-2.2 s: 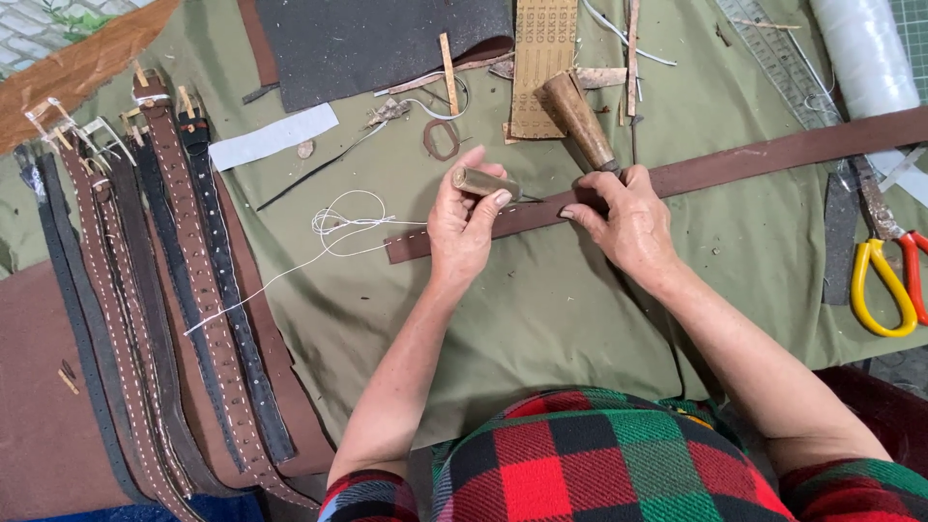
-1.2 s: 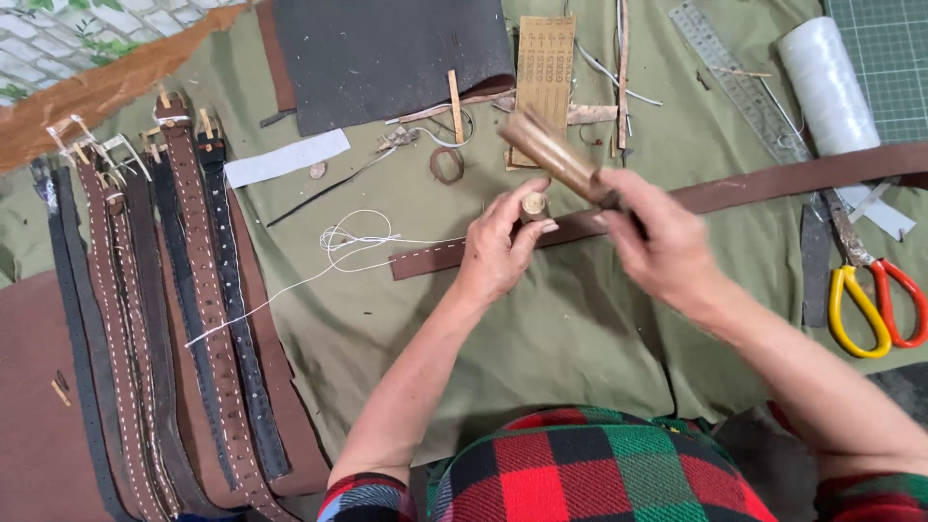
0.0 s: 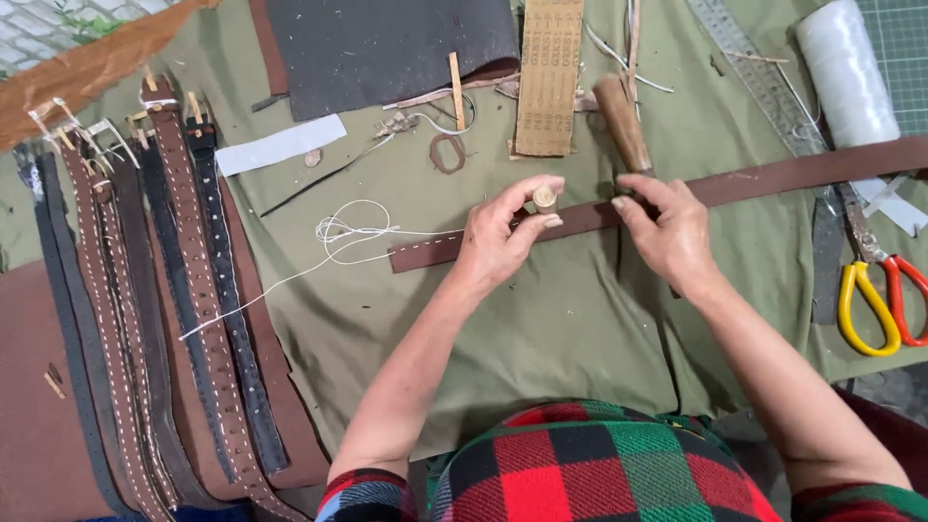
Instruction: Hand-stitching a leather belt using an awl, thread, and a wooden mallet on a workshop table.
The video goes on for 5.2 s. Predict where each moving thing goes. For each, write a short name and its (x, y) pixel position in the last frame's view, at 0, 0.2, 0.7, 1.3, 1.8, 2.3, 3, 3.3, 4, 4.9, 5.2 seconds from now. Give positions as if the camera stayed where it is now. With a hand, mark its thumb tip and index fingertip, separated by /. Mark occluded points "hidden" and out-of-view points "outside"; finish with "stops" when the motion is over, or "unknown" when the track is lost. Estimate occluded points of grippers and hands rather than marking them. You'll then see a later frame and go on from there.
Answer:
wooden-handled awl: (544, 200) (547, 193) (529, 190) (526, 197) (502, 198) (471, 186) (506, 186) (509, 188) (561, 194) (559, 196) (554, 198)
wooden-handled chisel: (641, 171) (643, 173) (640, 173) (641, 175) (641, 175) (639, 175) (640, 175) (639, 175) (646, 182) (637, 194) (691, 114)
partly stitched brown leather strap: (682, 196) (680, 195) (681, 195) (680, 195) (679, 195) (681, 194) (684, 194) (683, 193) (715, 193) stops
left hand: (558, 216)/(556, 178) (565, 215)/(553, 181) (551, 205)/(537, 171) (552, 210)/(531, 180) (536, 210)/(502, 185) (489, 184)/(456, 166) (517, 192)/(494, 155) (519, 194)/(497, 157) (575, 213)/(569, 172) (558, 214)/(557, 195) (570, 212)/(559, 180)
right hand: (621, 202)/(624, 179) (603, 214)/(620, 187) (592, 218)/(616, 190) (591, 217)/(616, 190) (590, 216)/(616, 189) (591, 217)/(615, 191) (590, 217)/(616, 190) (590, 217)/(615, 191) (636, 202)/(640, 163) (644, 232)/(634, 162) (677, 134)/(697, 83)

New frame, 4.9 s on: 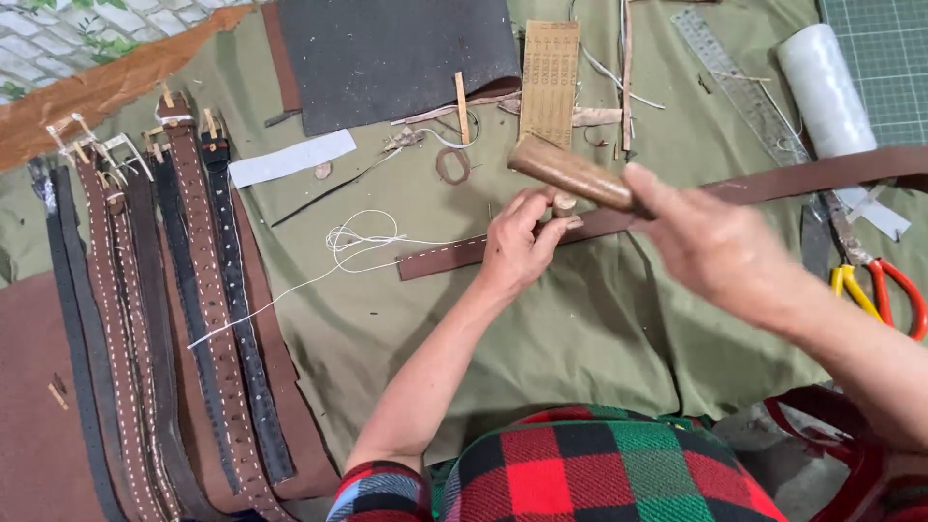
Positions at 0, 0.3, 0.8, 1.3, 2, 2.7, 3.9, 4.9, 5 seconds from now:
wooden-handled awl: (563, 206) (558, 207) (543, 196) (609, 205) (610, 282) (635, 281) (583, 289) stops
wooden-handled chisel: (638, 200) (687, 129) (682, 96) stops
partly stitched brown leather strap: (703, 197) (703, 197) (703, 197) (706, 189) (670, 200) (671, 206) (671, 201) (677, 202) (679, 201)
left hand: (562, 223)/(561, 204) (574, 221)/(563, 190) (581, 209)/(546, 181) (546, 220)/(543, 188) (543, 240)/(534, 225) (538, 241)/(530, 225) (519, 243)/(523, 232) (537, 234)/(539, 233) (538, 233)/(539, 232)
right hand: (645, 238)/(634, 172) (672, 150)/(688, 103) (633, 161)/(641, 120) (574, 217)/(584, 197) (600, 262)/(582, 245) (626, 265)/(612, 260) (579, 292)/(571, 289) (570, 299)/(568, 280) (568, 297)/(567, 275)

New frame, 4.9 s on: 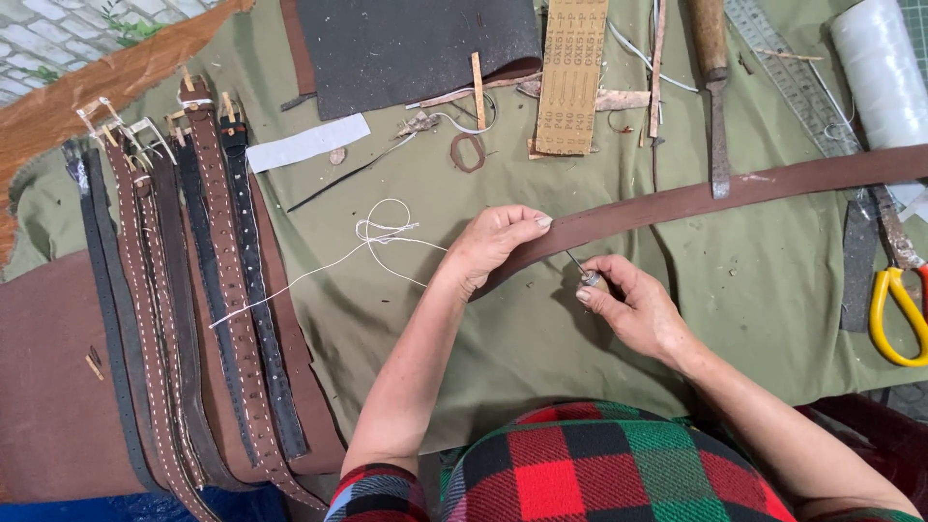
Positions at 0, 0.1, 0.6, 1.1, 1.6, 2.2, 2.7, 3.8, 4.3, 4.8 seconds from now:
wooden-handled awl: (592, 280) (590, 278) (586, 260) hidden hidden hidden hidden hidden hidden hidden
partly stitched brown leather strap: (696, 199) (697, 197) (703, 195) (700, 193) (699, 191) (703, 191) (702, 189) (699, 190) (699, 186) (692, 174)
left hand: (548, 225)/(551, 224) (549, 225)/(552, 223) (562, 228)/(567, 229) (567, 230)/(573, 231) (582, 230)/(587, 232) (600, 243)/(604, 245) (601, 246)/(607, 255) (603, 257)/(602, 263) (601, 261)/(595, 261) (605, 243)/(595, 246)
right hand: (582, 292)/(582, 272) (580, 291)/(580, 267) (567, 272)/(571, 248) (567, 261)/(573, 240) (636, 236)/(607, 214) (622, 230)/(626, 236) (626, 229)/(622, 228) (630, 222)/(601, 225) (626, 221)/(596, 222) (626, 215)/(595, 215)

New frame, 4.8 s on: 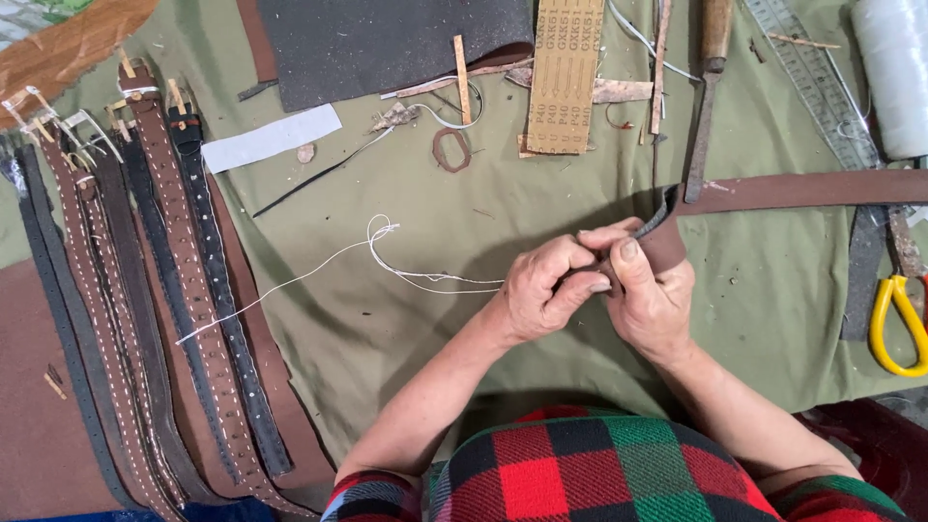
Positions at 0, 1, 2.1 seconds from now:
partly stitched brown leather strap: (703, 196) (721, 216) (681, 170)
left hand: (605, 272)/(594, 272) (613, 283)/(591, 287) (584, 279)/(573, 276)
right hand: (628, 238)/(593, 233) (631, 240)/(593, 235) (598, 235)/(567, 238)

